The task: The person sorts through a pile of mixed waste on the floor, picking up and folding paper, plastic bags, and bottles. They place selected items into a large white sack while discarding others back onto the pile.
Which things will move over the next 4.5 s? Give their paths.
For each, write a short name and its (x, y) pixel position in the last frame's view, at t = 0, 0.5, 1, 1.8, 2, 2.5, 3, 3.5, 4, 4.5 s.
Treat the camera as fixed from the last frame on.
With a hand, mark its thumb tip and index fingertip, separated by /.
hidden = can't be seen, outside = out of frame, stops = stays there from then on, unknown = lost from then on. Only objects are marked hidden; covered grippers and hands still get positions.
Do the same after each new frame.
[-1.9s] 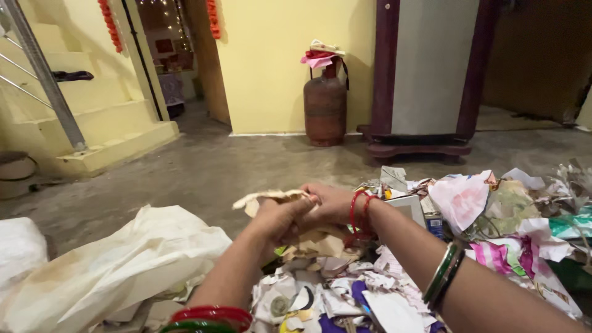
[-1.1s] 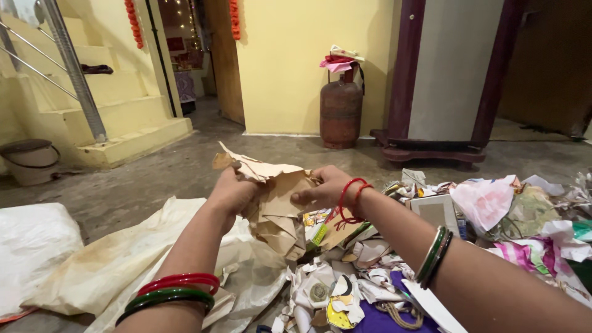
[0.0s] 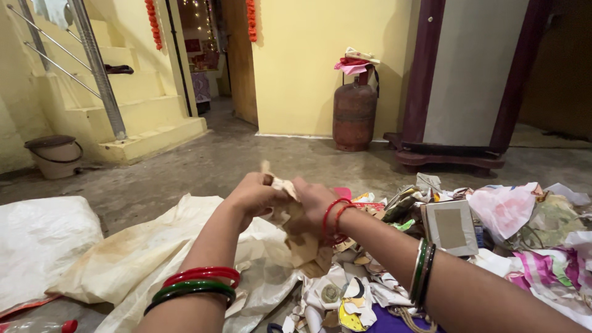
crumpled brown paper: (298, 224) (319, 169) (319, 194) (389, 206) (420, 217) (413, 244) (400, 246) (402, 248) (379, 234) (368, 264)
white paper with green corner: hidden hidden hidden hidden hidden hidden hidden hidden (372, 267) (339, 284)
coil of jute twine: (414, 320) (414, 320) (414, 320) (414, 320) (414, 320) (414, 320) (396, 306) (407, 292) (388, 283) (376, 319)
left hand: (289, 196)/(288, 191) (331, 201)/(293, 181) (322, 217)/(322, 195) (386, 243)/(359, 215) (405, 248)/(380, 230) (393, 266)/(389, 252) (394, 295)/(380, 262) (386, 277)/(387, 273) (350, 272)/(351, 271) (313, 265)/(315, 265)
right hand: (289, 229)/(296, 193) (313, 183)/(317, 165) (309, 194)/(318, 180) (399, 238)/(407, 212) (430, 242)/(433, 213) (429, 259)/(427, 231) (411, 290)/(410, 241) (419, 262)/(417, 247) (406, 259)/(384, 244) (399, 281)/(380, 264)

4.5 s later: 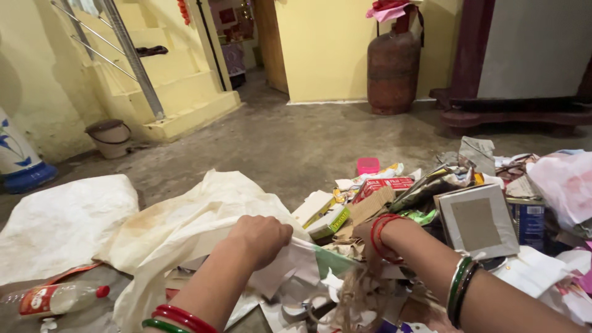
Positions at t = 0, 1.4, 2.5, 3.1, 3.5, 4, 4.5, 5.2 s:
crumpled brown paper: (350, 244) (257, 164) (282, 172) (272, 159) (261, 149) (231, 161) (249, 234) (258, 262)
white paper with green corner: (301, 264) (256, 196) (265, 179) (269, 188) (269, 184) (229, 179) (233, 208) (239, 234)
left hand: (273, 243)/(278, 243) (257, 164)/(243, 161) (279, 191)/(264, 164) (264, 195)/(265, 185) (255, 170)/(251, 163) (218, 170)/(233, 172) (169, 261)/(186, 246) (201, 222)/(207, 216)
right hand: (378, 265)/(367, 245) (253, 210)/(265, 188) (275, 201)/(273, 173) (292, 196)/(292, 167) (263, 182)/(274, 149) (231, 198)/(254, 167) (242, 214)/(247, 211) (248, 240)/(255, 242)

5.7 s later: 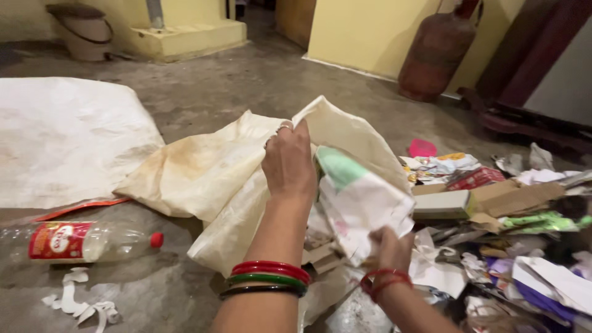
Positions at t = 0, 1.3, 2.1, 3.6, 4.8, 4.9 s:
large white sack: (250, 190) (311, 160) (243, 185) stops
left hand: (295, 145)/(299, 134) (278, 155)/(289, 133) (289, 192)/(289, 189) (537, 262)/(522, 175) (516, 152)/(458, 131) (518, 166)/(452, 131)
right hand: (378, 231)/(391, 229) (288, 204)/(293, 187) (321, 198)/(319, 192) (569, 266)/(543, 236) (558, 144)/(562, 139) (557, 168)/(573, 157)

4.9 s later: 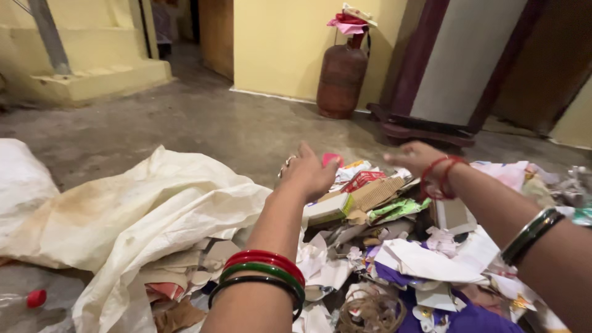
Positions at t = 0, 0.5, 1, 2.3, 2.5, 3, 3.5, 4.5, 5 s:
purple bag: (458, 313) (458, 313) (399, 278) (355, 242) (347, 254) stops
coil of jute twine: (368, 313) (368, 313) (320, 249) (296, 211) stops
crumpled white paper: hidden hidden hidden (339, 321) (339, 321) (333, 323) (322, 317) (402, 253) (378, 293)
cream paper scrap: hidden hidden outside outside outside outside outside (377, 269) (394, 265)
white bag with yellow stripes: hidden hidden (499, 272) (499, 272) (499, 272) (499, 272) (499, 272) (499, 272) (573, 317)
left hand: (338, 161)/(296, 141) (417, 253)/(368, 189) (384, 257)/(371, 199) (347, 256)/(311, 225) (339, 284)/(299, 247) (336, 322)/(291, 315) (340, 328)/(298, 328) (423, 240)/(396, 232) (543, 279)/(513, 264)
right hand: (383, 158)/(400, 149) (433, 258)/(446, 252) (397, 244)/(409, 265) (322, 239)/(332, 237) (321, 276)/(325, 274) (328, 323)/(341, 332) outside (401, 260)/(412, 248) (526, 316)/(546, 310)

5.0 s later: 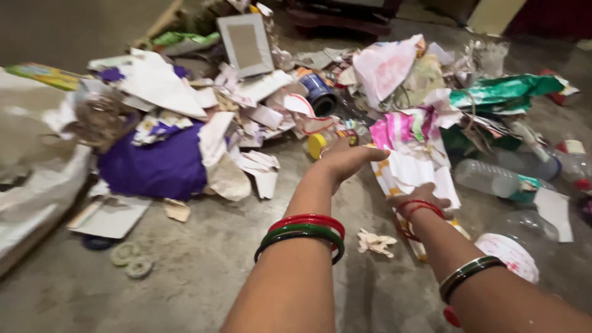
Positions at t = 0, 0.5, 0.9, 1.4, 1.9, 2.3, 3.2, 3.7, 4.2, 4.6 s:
cream paper scrap: (224, 171) (224, 171) (224, 171) (224, 171) (224, 171) (224, 171) (224, 171) (224, 171) (215, 153) (204, 168)
white bag with yellow stripes: (416, 199) (398, 203) (301, 158) (221, 182) (221, 182) (221, 182) (221, 182) (221, 182) (256, 154) (249, 141)
creased white paper sheet: (418, 174) (405, 177) (332, 154) (314, 219) (314, 219) (314, 219) (314, 219) (320, 175) (303, 154) (314, 172)
left hand: (384, 159)/(364, 146) (360, 181)/(335, 165) (336, 160)/(306, 155) (336, 100)/(314, 109) (355, 94)/(328, 107) (360, 106)/(333, 121) (316, 108)/(289, 121) (292, 159)/(266, 158) (265, 190)/(219, 166) (251, 182)/(235, 172)
right hand: (384, 202)/(407, 192) (385, 229)/(385, 222) (303, 183)/(301, 174) (322, 137)/(332, 137) (364, 147)/(370, 161) (374, 155)/(389, 163) (337, 139)/(341, 147) (317, 187)/(343, 193) (290, 197)/(313, 186) (282, 181)/(291, 184)

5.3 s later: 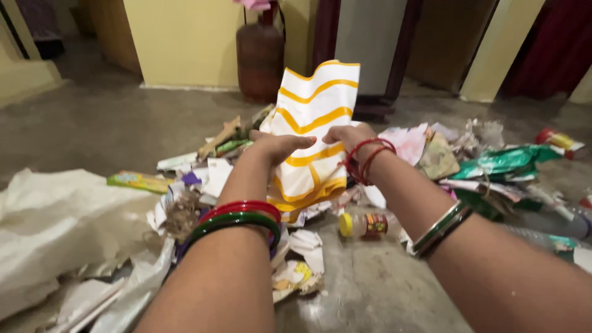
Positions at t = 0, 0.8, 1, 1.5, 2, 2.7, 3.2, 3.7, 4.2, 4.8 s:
white bag with yellow stripes: (313, 134) (282, 13) outside (247, 1) outside (252, 12) (186, 39) (251, 39) (216, 36) (168, 75)
creased white paper sheet: (359, 186) (361, 66) (361, 78) (344, 175) (331, 246) stops
left hand: (317, 141)/(285, 142) (285, 90)/(259, 92) (283, 94)/(262, 89) (242, 104)/(220, 98) (260, 96)/(257, 92) (286, 70)/(259, 80) (257, 105)/(222, 123) (278, 106)/(278, 114) (271, 93)/(264, 111) (226, 94)/(206, 105)
right hand: (329, 137)/(329, 142) (320, 79)/(314, 82) (316, 77)/(309, 81) (289, 104)/(302, 126) (300, 92)/(295, 100) (301, 117)/(307, 98) (250, 158)/(254, 117) (269, 121)/(271, 124) (276, 123)/(283, 104) (242, 139)/(241, 123)

